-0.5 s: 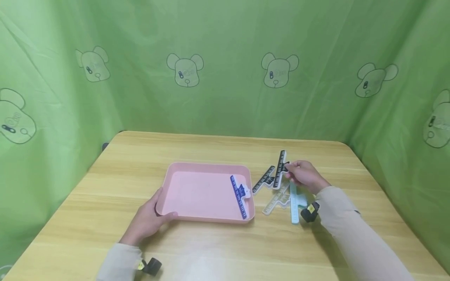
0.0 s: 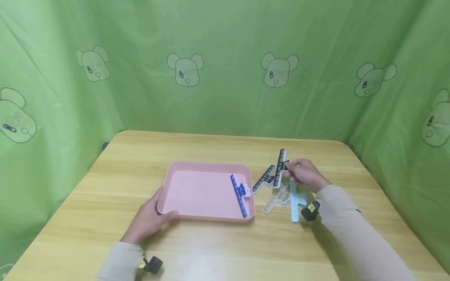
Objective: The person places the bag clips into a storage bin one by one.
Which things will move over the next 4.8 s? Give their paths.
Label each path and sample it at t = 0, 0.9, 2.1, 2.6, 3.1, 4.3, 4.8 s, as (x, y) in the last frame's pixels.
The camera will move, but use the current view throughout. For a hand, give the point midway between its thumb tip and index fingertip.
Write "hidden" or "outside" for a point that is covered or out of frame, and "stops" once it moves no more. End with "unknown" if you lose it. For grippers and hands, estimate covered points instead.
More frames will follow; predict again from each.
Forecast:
black piano-pattern bag clip: (281, 168) (276, 166) (272, 166) (271, 167) (270, 168) (263, 169) (260, 171)
right hand: (296, 166) (291, 164) (288, 165) (287, 165) (286, 166) (280, 166) (277, 168)

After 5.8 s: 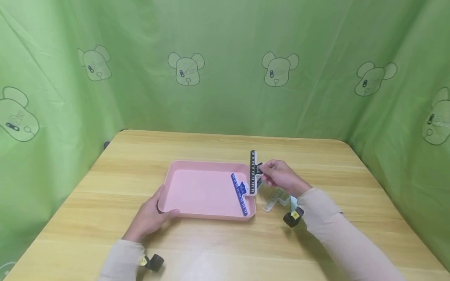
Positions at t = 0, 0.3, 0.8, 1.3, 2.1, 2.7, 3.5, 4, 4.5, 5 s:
black piano-pattern bag clip: (254, 172) (252, 172) (249, 173) (245, 174) (242, 177) (239, 179) (218, 194) stops
right hand: (271, 169) (269, 169) (266, 170) (262, 171) (258, 172) (256, 175) (255, 176) (256, 176) (266, 176) (274, 175)

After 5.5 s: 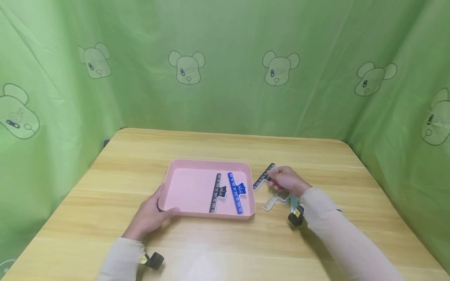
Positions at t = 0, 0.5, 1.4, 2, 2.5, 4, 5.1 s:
black piano-pattern bag clip: (265, 176) (266, 176) (264, 175) (265, 174) (263, 174) (259, 173) (252, 174)
right hand: (278, 176) (281, 177) (277, 176) (278, 172) (278, 173) (276, 170) (271, 168)

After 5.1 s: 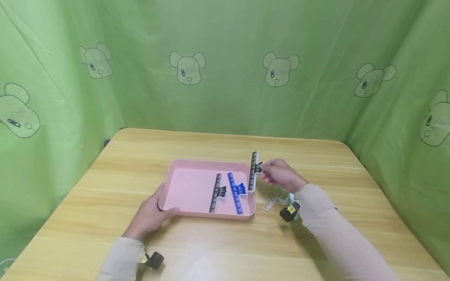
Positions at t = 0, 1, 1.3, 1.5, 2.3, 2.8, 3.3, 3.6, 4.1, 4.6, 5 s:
black piano-pattern bag clip: (254, 171) (245, 172) (242, 173) (241, 173) (237, 171) (233, 171) (228, 171) (225, 172) (221, 173) (217, 174) (214, 176)
right hand: (271, 168) (262, 169) (259, 170) (258, 170) (254, 168) (249, 167) (245, 167) (243, 167) (238, 168) (232, 169) (228, 171)

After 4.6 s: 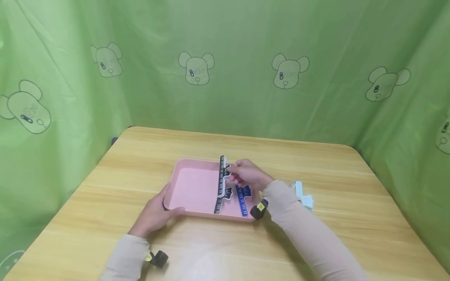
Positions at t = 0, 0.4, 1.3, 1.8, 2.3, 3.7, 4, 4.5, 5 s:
black piano-pattern bag clip: (223, 176) (219, 177) (214, 180) (213, 182) (212, 184) (212, 188) stops
right hand: (239, 171) (234, 172) (229, 176) (228, 176) (227, 177) (228, 171) (233, 167) (252, 166) (273, 175)

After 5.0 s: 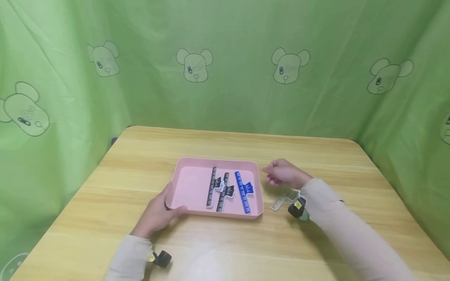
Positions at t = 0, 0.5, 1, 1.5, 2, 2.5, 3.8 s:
clear bag clip: (284, 197) (284, 197) (284, 197) (284, 197) (284, 195) (284, 190) (287, 184)
right hand: (275, 172) (293, 181) (305, 194) (302, 196) (299, 194) (299, 187) (300, 182)

